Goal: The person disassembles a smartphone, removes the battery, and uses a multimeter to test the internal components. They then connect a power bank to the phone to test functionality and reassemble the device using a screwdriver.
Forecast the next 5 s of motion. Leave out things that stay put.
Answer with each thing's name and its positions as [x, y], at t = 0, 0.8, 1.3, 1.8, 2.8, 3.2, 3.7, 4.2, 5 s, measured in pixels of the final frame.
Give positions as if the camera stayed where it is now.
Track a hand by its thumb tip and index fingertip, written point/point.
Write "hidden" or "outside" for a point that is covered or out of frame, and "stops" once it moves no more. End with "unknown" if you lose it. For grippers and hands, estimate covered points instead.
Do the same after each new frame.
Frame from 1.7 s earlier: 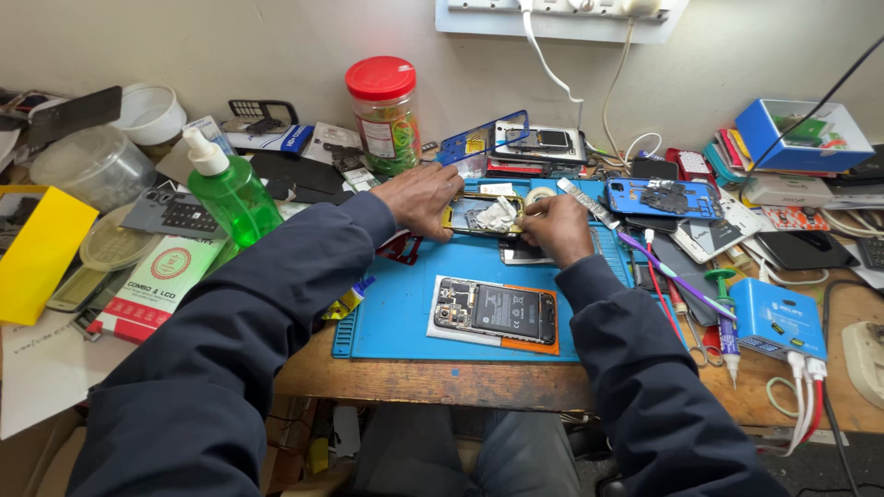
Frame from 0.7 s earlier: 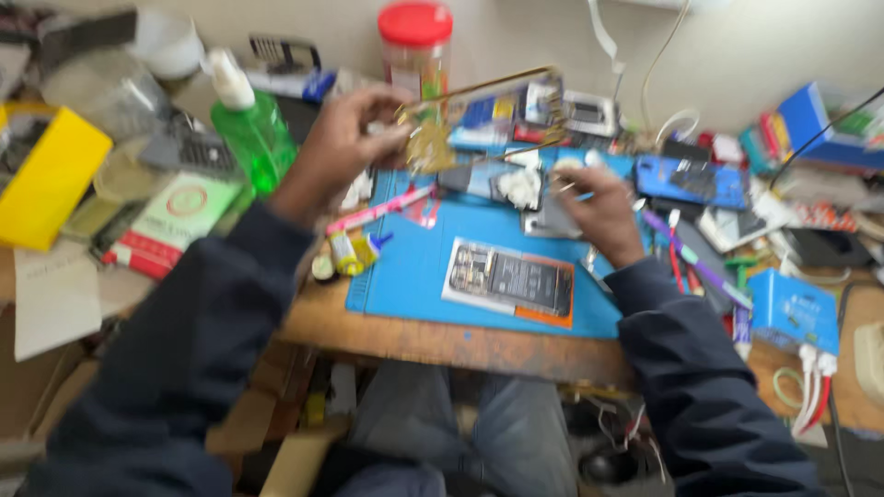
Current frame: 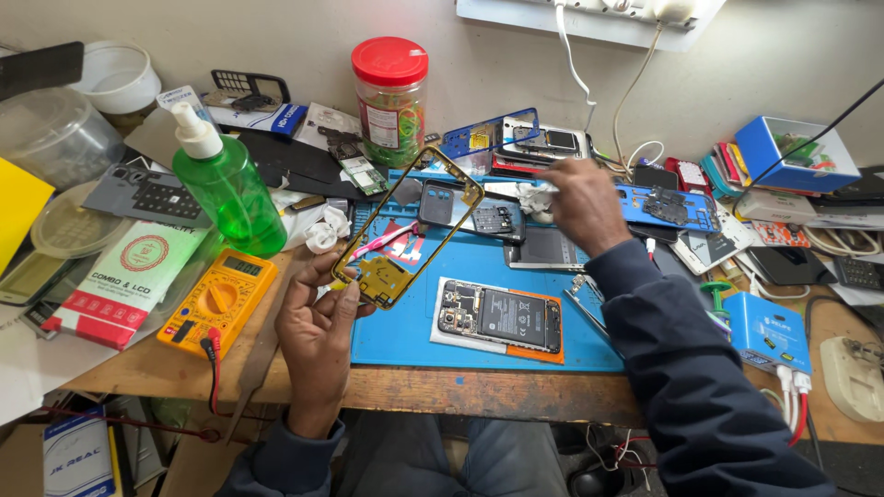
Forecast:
gold phone frame: [409, 228] [396, 224] [396, 225] [394, 228] [444, 241] [510, 307] [510, 310] [502, 314] [499, 287]
smartphone with exposed battery: [499, 316] [499, 316] [499, 316] [499, 316] [499, 316] [499, 316] [499, 316] [506, 315] [503, 290]
small black cover plate: [495, 218] [510, 179] [549, 211] [550, 263] [485, 239] stops
left hand: [355, 290]/[338, 259] [349, 289]/[328, 262] [349, 291]/[326, 263] [352, 289]/[331, 261] [381, 284]/[371, 255] [432, 299]/[433, 294] [440, 315]/[446, 306] [427, 325]/[437, 281] [463, 339]/[448, 299]
right hand: [546, 197]/[535, 179] [516, 193]/[516, 174] [554, 222]/[553, 196] [565, 276]/[571, 270] [534, 216]/[520, 207] [589, 336]/[571, 286] [553, 354]/[551, 281] [548, 357]/[544, 287] [539, 328]/[524, 266]

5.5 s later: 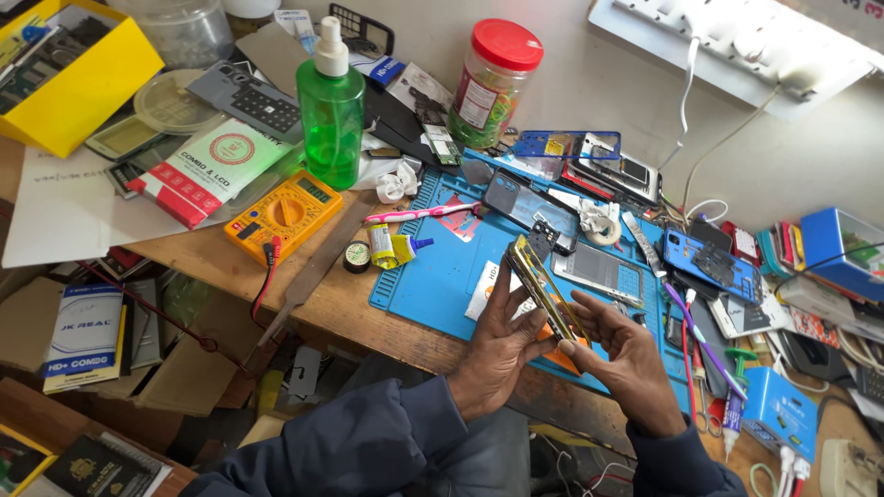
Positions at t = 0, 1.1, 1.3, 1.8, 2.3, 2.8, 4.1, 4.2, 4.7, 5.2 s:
gold phone frame: [547, 291] [556, 316] [564, 325] [557, 325] [559, 331] [553, 304] [564, 256] [571, 260] [594, 283] [565, 296]
smartphone with exposed battery: [541, 294] [556, 316] [564, 325] [556, 325] [559, 331] [553, 304] [564, 258] [570, 262] [589, 297] [559, 307]
left hand: [543, 316]/[510, 254] [532, 298]/[545, 280] [541, 306]/[555, 283] [521, 264]/[548, 276] [526, 263]/[553, 273] [529, 254]/[551, 257] [538, 301]/[549, 311] [541, 293]/[552, 308] [558, 281]/[564, 264] [543, 299]/[551, 281]
right hand: [562, 350]/[572, 296] [577, 297]/[588, 268] [578, 267]/[565, 266] [583, 276]/[571, 268] [593, 276]/[579, 267] [587, 289]/[574, 280] [574, 333]/[599, 292] [583, 332]/[604, 306] [615, 322]/[643, 290] [573, 321]/[583, 298]

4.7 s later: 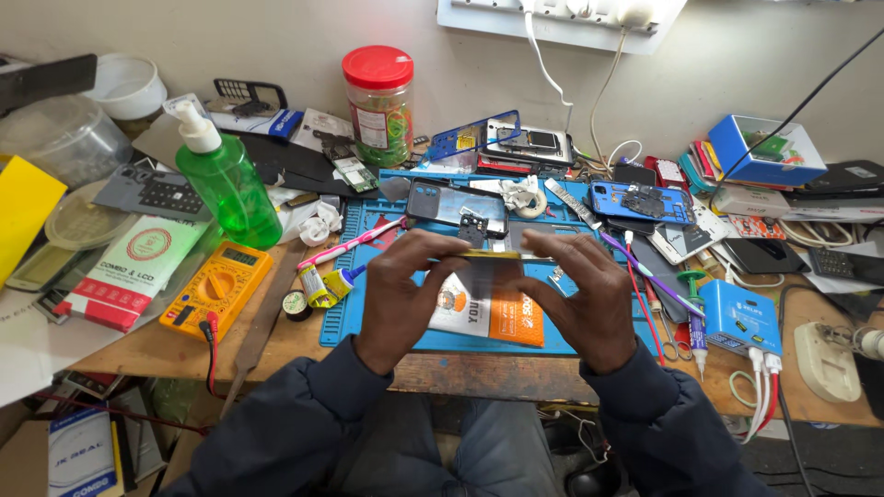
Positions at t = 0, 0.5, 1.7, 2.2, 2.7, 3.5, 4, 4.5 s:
gold phone frame: [490, 254] [488, 272] [522, 278] [535, 282] [521, 280] [470, 270] stops
smartphone with exposed battery: [490, 268] [487, 284] [522, 289] [534, 292] [521, 291] [470, 282] stops
left hand: [460, 262]/[460, 246] [468, 282]/[471, 263] [500, 286]/[510, 272] [521, 288]/[524, 277] [508, 289]/[509, 272] [446, 276]/[449, 267] [464, 277]/[466, 269] [456, 275]/[460, 261]
right hand: [520, 283]/[530, 246] [504, 293]/[507, 269] [532, 292]/[535, 275] [539, 299]/[542, 276] [529, 296]/[532, 275] [492, 288]/[492, 273] [482, 281]/[479, 267] [486, 287]/[487, 265]

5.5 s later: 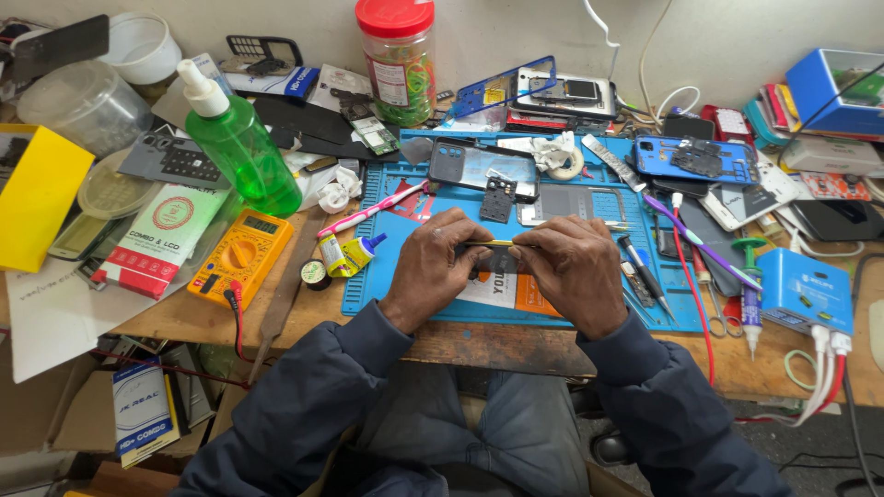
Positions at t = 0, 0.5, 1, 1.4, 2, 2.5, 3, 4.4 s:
gold phone frame: [497, 243] [537, 227] [523, 227] [522, 222] [497, 230] [499, 237] [521, 243] [555, 249]
smartphone with exposed battery: [497, 257] [532, 241] [523, 239] [521, 239] [497, 243] [499, 251] [517, 256] [553, 262]
left hand: [487, 252]/[486, 242] [494, 249]/[497, 223] [514, 232]/[524, 216] [505, 229]/[518, 209] [479, 241]/[476, 218] [482, 242]/[486, 227] [503, 248]/[506, 235] [529, 251]/[532, 245]
right hand: [517, 253]/[521, 244] [579, 240]/[582, 217] [542, 238]/[541, 219] [551, 237]/[554, 211] [525, 255]/[525, 228] [519, 253]/[519, 233] [530, 259]/[535, 236] [575, 268]/[580, 249]

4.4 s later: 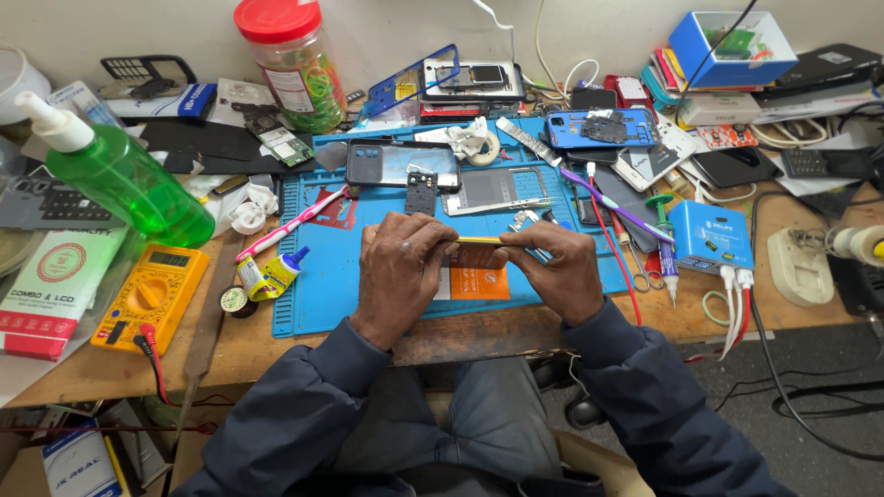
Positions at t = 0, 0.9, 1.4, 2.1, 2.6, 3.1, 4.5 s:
gold phone frame: [478, 240] [442, 258] [428, 266] [431, 265] [429, 262] [439, 263] [429, 261]
smartphone with exposed battery: [478, 253] [442, 258] [428, 266] [431, 265] [429, 262] [439, 263] [428, 258]
left hand: [451, 246]/[454, 240] [392, 296]/[388, 240] [405, 317]/[394, 255] [381, 307]/[376, 251] [382, 311]/[385, 256] [416, 299]/[409, 244] [391, 272]/[387, 235]
right hand: [501, 256]/[503, 236] [511, 297]/[489, 275] [461, 292]/[451, 246] [448, 303]/[421, 282] [442, 299]/[419, 275] [521, 274]/[496, 244] [476, 273]/[467, 245]

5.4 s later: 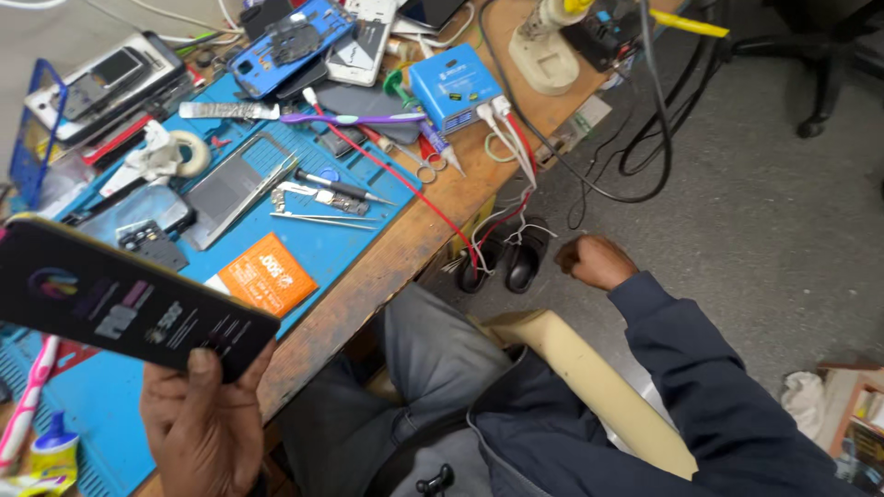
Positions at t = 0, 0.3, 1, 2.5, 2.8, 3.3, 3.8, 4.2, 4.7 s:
gold phone frame: [138, 262] [149, 289] [200, 277] hidden hidden hidden hidden hidden hidden
smartphone with exposed battery: [131, 300] [138, 325] [194, 313] [307, 272] [106, 273] [97, 273] [133, 286] [70, 281] [105, 280]
white charging cable: [525, 229] [519, 235] [516, 270] [552, 207] [428, 252] [288, 278] [306, 274] [339, 307] [325, 325]
left hand: [202, 352]/[197, 328] [192, 371]/[190, 342] [258, 369]/[254, 331] [300, 324]/[326, 284] [149, 317]/[165, 285] [147, 306]/[153, 277] [181, 306]/[189, 281] [109, 305]/[124, 276] [126, 308]/[152, 277]
right hand: [558, 260]/[553, 256] [525, 247]/[526, 220] [534, 290]/[537, 285] [688, 230]/[690, 223] [553, 149]/[550, 129] [311, 228]/[306, 206] [300, 211]/[283, 211] [259, 286]/[282, 302] [228, 305]/[289, 303]

